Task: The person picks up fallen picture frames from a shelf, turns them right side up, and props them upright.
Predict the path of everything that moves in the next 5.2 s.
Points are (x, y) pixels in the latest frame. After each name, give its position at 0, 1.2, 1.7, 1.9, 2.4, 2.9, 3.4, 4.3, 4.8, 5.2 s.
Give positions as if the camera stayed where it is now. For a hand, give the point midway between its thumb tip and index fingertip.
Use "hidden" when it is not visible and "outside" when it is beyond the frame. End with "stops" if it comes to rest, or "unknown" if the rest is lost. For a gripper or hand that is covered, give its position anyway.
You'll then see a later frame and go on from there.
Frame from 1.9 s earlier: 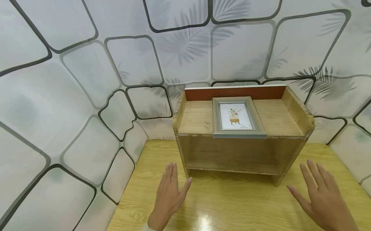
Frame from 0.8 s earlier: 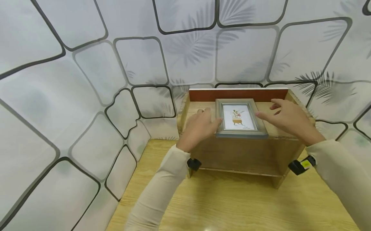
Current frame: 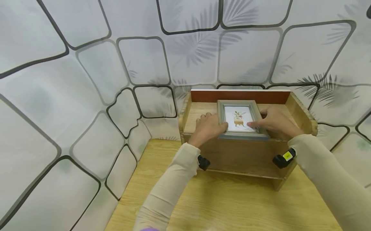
gray picture frame with plant print: (240, 119) (244, 96) (246, 92) (247, 92) (249, 93) (248, 94) (248, 93) (245, 91) stops
left hand: (222, 128) (226, 107) (226, 97) (226, 98) (226, 96) (225, 94) (226, 97) (229, 103) (232, 105) (236, 106)
right hand: (250, 124) (259, 98) (264, 93) (264, 95) (265, 96) (262, 68) (236, 71) (234, 75) stops

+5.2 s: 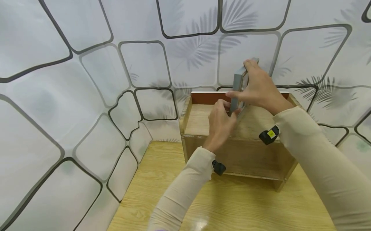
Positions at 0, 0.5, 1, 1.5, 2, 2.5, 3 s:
gray picture frame with plant print: (242, 92) (243, 94) (242, 95) (236, 96) (230, 97) stops
left hand: (235, 108) (229, 110) (232, 116) (222, 116) (213, 116) (211, 116) (225, 108)
right hand: (234, 78) (238, 78) (235, 78) (228, 79) (216, 81) (214, 83) (223, 55)

